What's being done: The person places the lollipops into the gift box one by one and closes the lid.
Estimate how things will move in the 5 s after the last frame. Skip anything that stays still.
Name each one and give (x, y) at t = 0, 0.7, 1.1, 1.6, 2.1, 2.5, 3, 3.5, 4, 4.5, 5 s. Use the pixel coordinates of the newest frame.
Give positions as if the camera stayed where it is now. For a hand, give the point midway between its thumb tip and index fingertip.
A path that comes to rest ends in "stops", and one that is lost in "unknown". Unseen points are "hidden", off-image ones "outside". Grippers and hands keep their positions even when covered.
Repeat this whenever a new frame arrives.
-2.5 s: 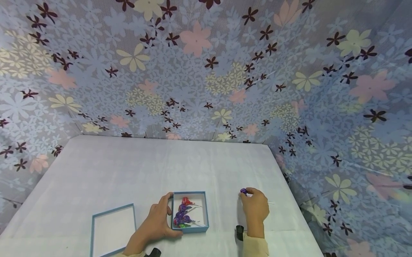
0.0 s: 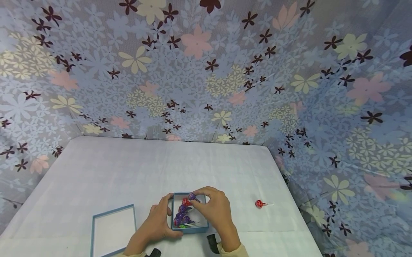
purple lollipop: (192, 196) (183, 208) (184, 213) (185, 218) (185, 219) (185, 220) (186, 221) (186, 216) stops
right hand: (197, 196) (191, 207) (191, 211) (192, 217) (191, 218) (191, 219) (193, 220) (196, 219) (216, 201) (245, 195) (253, 196)

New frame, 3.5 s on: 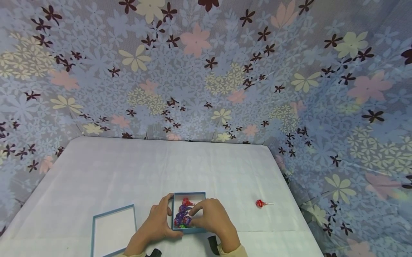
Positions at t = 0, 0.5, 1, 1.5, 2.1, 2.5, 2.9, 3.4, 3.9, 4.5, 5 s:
red lollipop: (260, 203) (260, 203) (260, 203) (260, 203) (260, 203) (260, 203) (257, 194) (257, 194) (257, 194) (253, 190) (238, 185)
left hand: (183, 211) (181, 208) (184, 204) stops
right hand: (195, 218) (215, 200) (245, 194) (253, 195) (259, 195) (260, 193) (263, 193) (261, 194) (260, 194) (256, 190) (242, 185)

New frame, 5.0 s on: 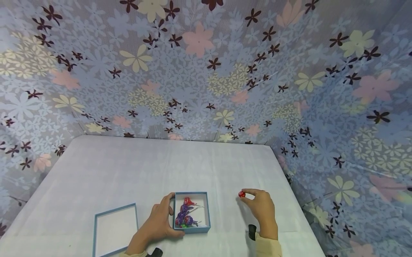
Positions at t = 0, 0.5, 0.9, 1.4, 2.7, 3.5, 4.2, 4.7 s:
red lollipop: (242, 194) (231, 192) (227, 190) (222, 189) (209, 190) (199, 191) (193, 191) (191, 197)
right hand: (246, 193) (235, 191) (231, 190) (226, 189) (213, 190) (203, 191) (196, 191) (194, 196)

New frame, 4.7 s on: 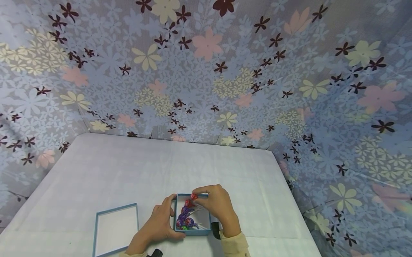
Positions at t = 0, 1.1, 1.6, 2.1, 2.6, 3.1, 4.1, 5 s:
red lollipop: (194, 197) (190, 201) (190, 202) (189, 206) stops
right hand: (198, 195) (194, 199) (194, 202) (193, 205) (192, 205) (192, 205) (193, 208) (195, 205)

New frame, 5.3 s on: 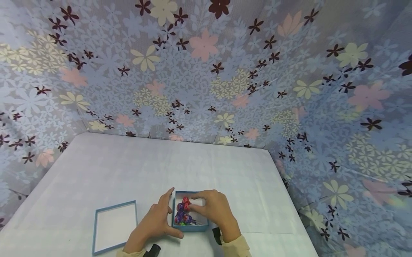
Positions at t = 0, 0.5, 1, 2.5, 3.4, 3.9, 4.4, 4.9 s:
blue gift box lid: (116, 227) (116, 227) (116, 227) (118, 225) (117, 224) (140, 210) (190, 200) (196, 208)
left hand: (184, 208) (134, 210) (122, 215) (117, 225) (118, 225) (136, 210) (167, 206) (177, 215)
right hand: (194, 200) (167, 204) (137, 215) (140, 217) (138, 217) (160, 205) (209, 181) (215, 185)

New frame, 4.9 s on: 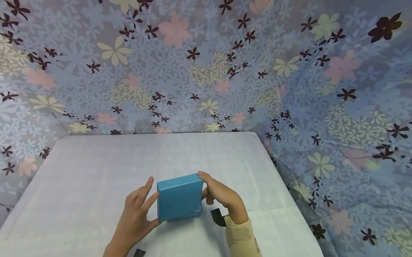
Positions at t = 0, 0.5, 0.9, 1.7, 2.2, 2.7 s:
left hand: (166, 207) (168, 204) (163, 199) (178, 195) stops
right hand: (202, 173) (201, 175) (200, 194) (200, 190) stops

